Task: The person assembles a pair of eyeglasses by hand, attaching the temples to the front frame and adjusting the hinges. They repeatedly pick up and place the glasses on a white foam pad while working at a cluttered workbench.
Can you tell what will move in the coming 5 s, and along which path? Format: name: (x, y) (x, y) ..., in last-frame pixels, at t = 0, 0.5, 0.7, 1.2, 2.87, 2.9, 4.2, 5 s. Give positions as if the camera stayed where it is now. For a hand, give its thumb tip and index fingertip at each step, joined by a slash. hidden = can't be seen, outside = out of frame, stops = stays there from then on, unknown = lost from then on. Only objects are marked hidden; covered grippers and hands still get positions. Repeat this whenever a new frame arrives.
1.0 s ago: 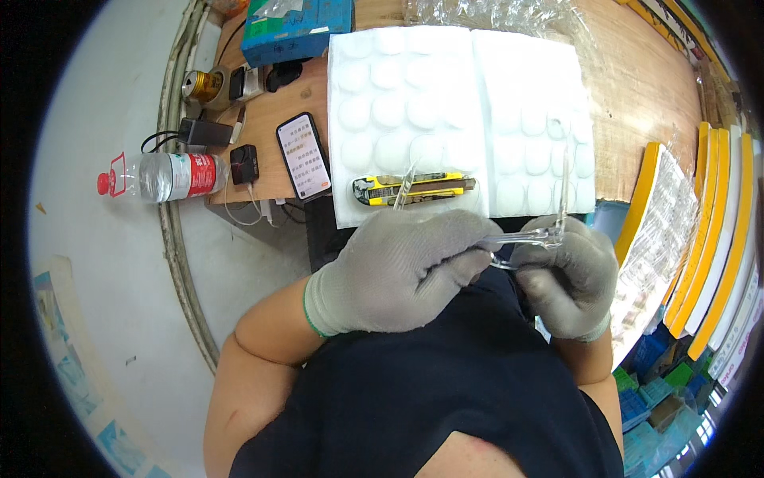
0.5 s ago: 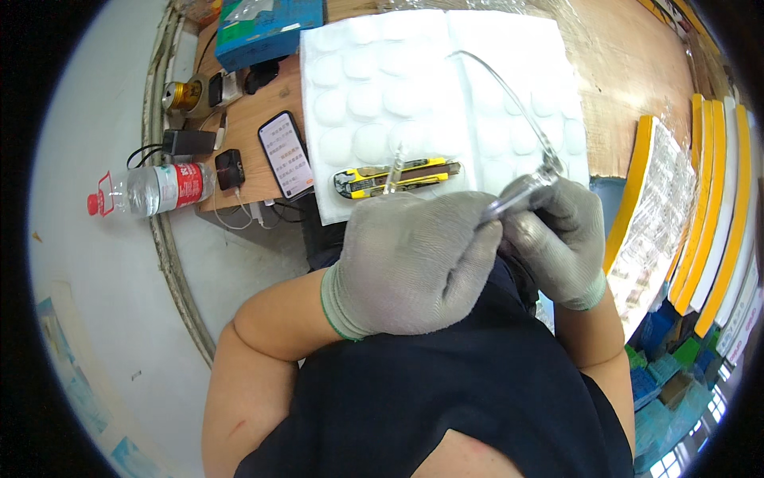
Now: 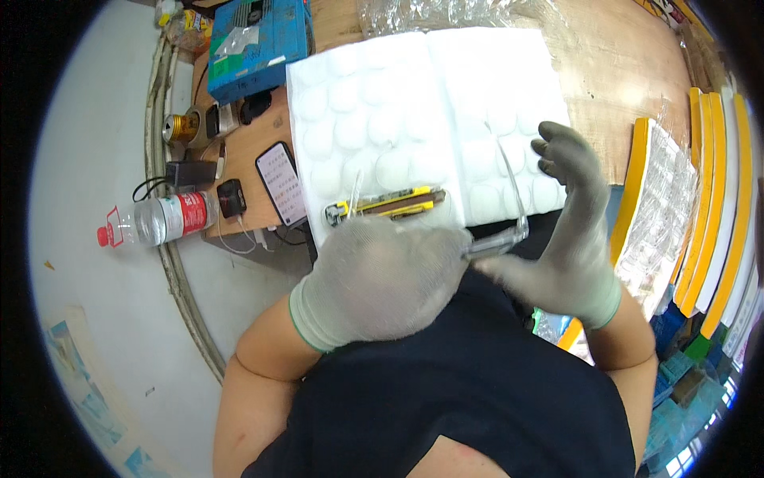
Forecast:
clear plastic eyeglasses frame: (466, 249) (458, 232) (500, 216) (465, 246) (474, 243) (476, 242) (488, 230) (591, 147)
clear eyeglass lens: hidden (367, 86) (371, 100) (420, 239) (447, 255) (448, 255) (463, 229) hidden
left hand: (455, 262)/(447, 247) (365, 93)/(352, 75) (385, 96)/(375, 90) (438, 258)/(438, 232) (472, 290)/(470, 270) (476, 288)/(471, 269) (465, 259)/(465, 238) (355, 7)/outside
right hand: (476, 260)/(541, 149) (524, 263)/(508, 232) (507, 261)/(507, 181) (472, 275)/(465, 263) (478, 278)/(469, 265) (477, 276)/(469, 262) (487, 264)/(485, 250) (599, 155)/(599, 151)

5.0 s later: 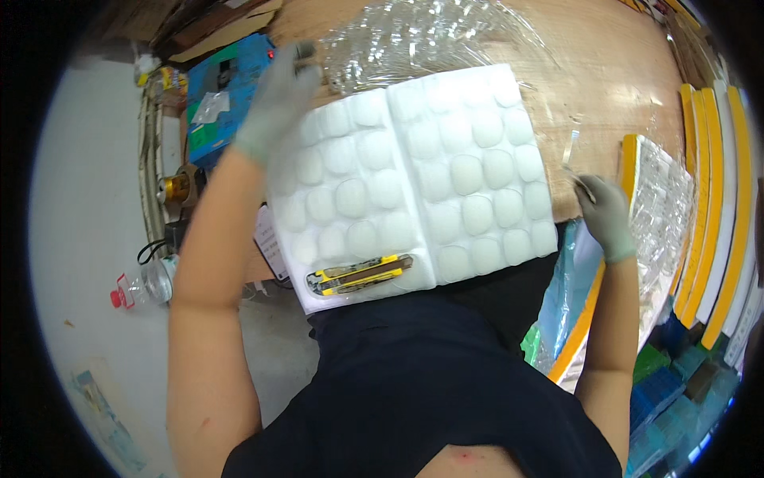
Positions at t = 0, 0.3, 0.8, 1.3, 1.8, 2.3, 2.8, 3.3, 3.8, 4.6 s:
clear plastic eyeglasses frame: hidden (342, 64) (270, 44) (406, 265) (414, 306) (400, 312) (407, 341) (387, 321) (437, 280) (399, 328)
clear eyeglass lens: (487, 128) (487, 128) (499, 134) (441, 259) (447, 295) (435, 304) (454, 310) (422, 318) (442, 294) (419, 344)
clear eyeglass lens: hidden hidden hidden hidden hidden hidden hidden hidden (315, 156) (371, 324)
left hand: (314, 68)/(307, 46) (342, 53)/(343, 49) (282, 31)/(286, 37) (403, 293)/(416, 266) (400, 334)/(414, 320) (391, 334)/(402, 324) (407, 352)/(409, 338) (374, 310)/(386, 279) (331, 165)/(306, 147) (361, 346)/(380, 326)
right hand: (580, 187)/(580, 182) (559, 172)/(559, 156) (501, 143)/(500, 127) (448, 279)/(447, 263) (453, 312)/(449, 312) (433, 337)/(433, 332) (423, 351)/(429, 339) (426, 331)/(427, 316) (444, 310)/(429, 249) (426, 343)/(402, 335)

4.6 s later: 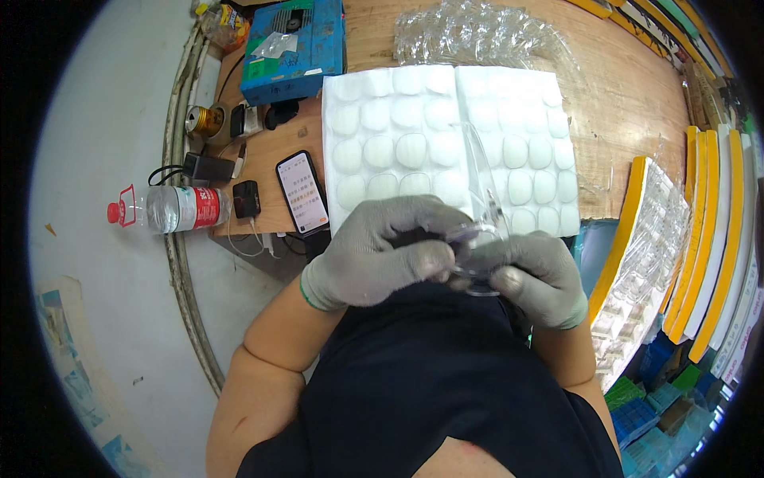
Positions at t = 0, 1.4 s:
clear plastic eyeglasses frame: (477, 251) (490, 222)
clear eyeglass lens: (460, 237) (478, 207)
left hand: (455, 253)/(459, 248) (478, 221)/(474, 212)
right hand: (496, 273)/(467, 269) (506, 228)/(490, 223)

